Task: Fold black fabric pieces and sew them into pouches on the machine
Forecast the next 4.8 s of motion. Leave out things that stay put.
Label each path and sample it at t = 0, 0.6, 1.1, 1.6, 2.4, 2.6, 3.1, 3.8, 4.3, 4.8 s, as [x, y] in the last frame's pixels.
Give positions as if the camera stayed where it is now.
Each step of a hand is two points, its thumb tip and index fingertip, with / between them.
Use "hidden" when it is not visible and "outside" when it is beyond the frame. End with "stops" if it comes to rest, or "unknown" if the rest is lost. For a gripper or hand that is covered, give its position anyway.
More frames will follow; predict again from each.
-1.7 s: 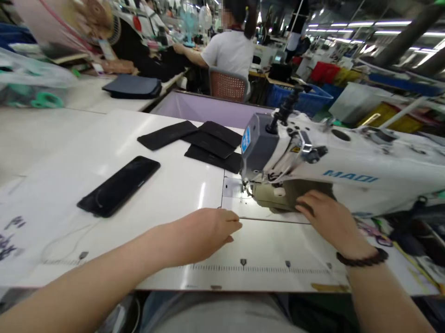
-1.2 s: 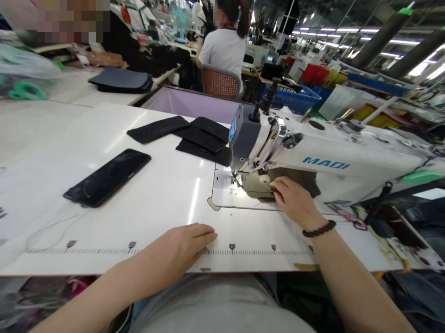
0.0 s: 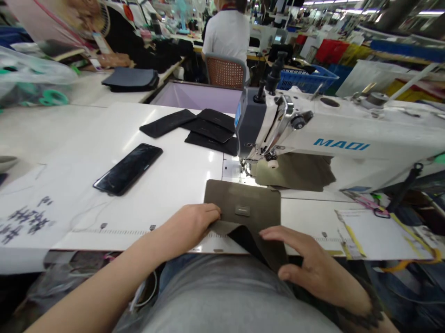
black and olive fabric piece: [243, 217] [219, 200] [218, 198] [216, 202] [217, 202] [215, 201] [212, 199] [213, 199] [216, 200] [216, 201]
left hand: [209, 223]/[221, 225] [183, 208]/[190, 210] [178, 203]/[187, 199] [178, 203]/[186, 194] [180, 203]/[187, 194] [180, 200]/[187, 194] [181, 198]/[186, 194] [182, 197]/[186, 194] [187, 197]/[199, 194] [219, 207]/[215, 187]
right hand: [276, 273]/[263, 241] [251, 201]/[249, 198] [246, 207]/[243, 197] [243, 206]/[243, 198] [241, 206]/[244, 201] [242, 203]/[242, 199] [243, 202]/[242, 195] [245, 200]/[242, 197] [242, 199]/[235, 193] [223, 211]/[221, 195]

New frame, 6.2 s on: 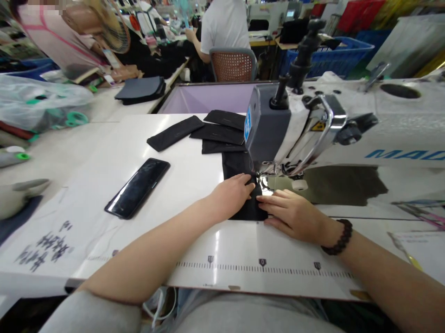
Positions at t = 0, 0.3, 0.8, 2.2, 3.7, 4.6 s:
black and olive fabric piece: [243, 185] [244, 178] [244, 173] [244, 170] [241, 163] [240, 162]
right hand: [267, 219]/[259, 209] [267, 215]/[262, 202] [263, 215]/[258, 199] [261, 215]/[257, 198] [261, 205]/[260, 191] [261, 206]/[261, 192]

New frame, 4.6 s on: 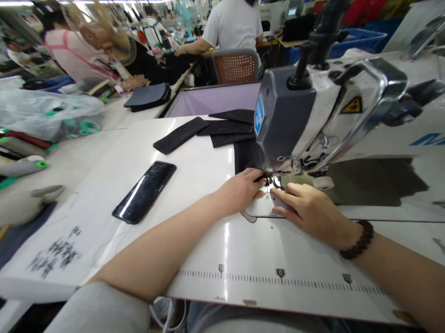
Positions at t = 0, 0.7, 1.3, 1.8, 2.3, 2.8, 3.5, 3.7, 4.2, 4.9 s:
black and olive fabric piece: [249, 161] [230, 199] [232, 204] [230, 193] [230, 176] [229, 173] [236, 195] [250, 208] [253, 182] [252, 178]
left hand: [264, 192]/[266, 184] [274, 222]/[267, 213] [264, 227]/[266, 226] [261, 214]/[262, 214] [261, 196]/[264, 192] [259, 192]/[266, 185] [213, 178]/[211, 145] [233, 208]/[240, 193] [266, 202]/[265, 189] [265, 196]/[266, 184]
right hand: [275, 208]/[273, 193] [282, 215]/[276, 203] [282, 232]/[278, 222] [277, 221]/[272, 206] [274, 208]/[270, 193] [274, 210]/[270, 193] [283, 209]/[275, 200] [283, 216]/[274, 205] [279, 214]/[272, 202] [275, 208]/[270, 196]

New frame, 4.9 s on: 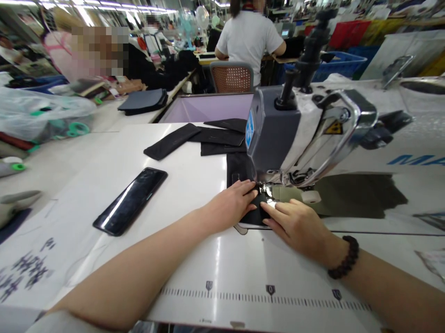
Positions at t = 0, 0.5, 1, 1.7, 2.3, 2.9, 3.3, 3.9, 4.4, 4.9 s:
black and olive fabric piece: [245, 188] [244, 185] [246, 189] [245, 183] [242, 170] [241, 167] [224, 173] [216, 205] [218, 210] [218, 206]
left hand: [257, 207]/[258, 194] [256, 205]/[258, 193] [252, 227]/[254, 217] [259, 222]/[257, 221] [255, 207]/[257, 202] [256, 202]/[257, 194] [258, 208]/[256, 199] [264, 216]/[258, 207] [263, 228]/[257, 221] [251, 229]/[253, 231]
right hand: [266, 220]/[262, 207] [266, 219]/[261, 206] [283, 217]/[271, 216] [272, 232]/[266, 222] [267, 215]/[263, 202] [267, 215]/[263, 201] [267, 216]/[263, 201] [269, 215]/[265, 200] [271, 228]/[266, 215] [270, 240]/[263, 226]

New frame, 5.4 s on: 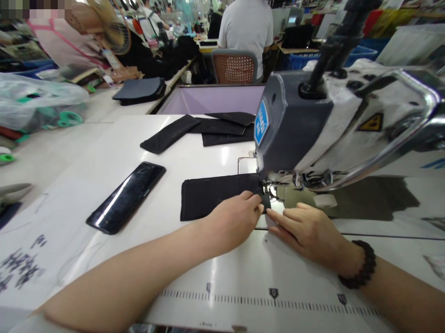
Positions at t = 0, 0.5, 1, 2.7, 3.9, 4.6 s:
black and olive fabric piece: [221, 195] [222, 182] [221, 179] [218, 119] stops
black and olive fabric piece: [353, 198] [353, 198] [353, 198] [353, 198] [397, 207] [324, 310]
left hand: [253, 216]/[257, 213] [254, 199]/[259, 193] [254, 198]/[259, 189] [230, 229]/[244, 220] [230, 224]/[242, 218] [249, 320]/[261, 325]
right hand: [272, 229]/[268, 214] [272, 221]/[267, 205] [273, 222]/[267, 205] unknown

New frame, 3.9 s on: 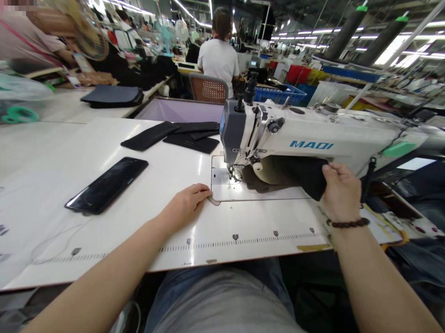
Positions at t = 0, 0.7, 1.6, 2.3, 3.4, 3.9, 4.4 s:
black and olive fabric piece: [296, 174] [258, 227] [215, 204] [216, 204] [216, 205] [214, 203] [213, 202]
left hand: [205, 197]/[214, 194] [217, 248]/[225, 251] [180, 209]/[174, 186] [179, 211]/[187, 201] [180, 212]/[185, 201] [181, 207]/[186, 201] [182, 206]/[186, 201]
right hand: [322, 165]/[316, 164] [267, 269]/[248, 252] [248, 201]/[250, 187] [241, 208]/[240, 201] [239, 209]/[240, 201] [242, 207]/[240, 199] [242, 207]/[239, 199]

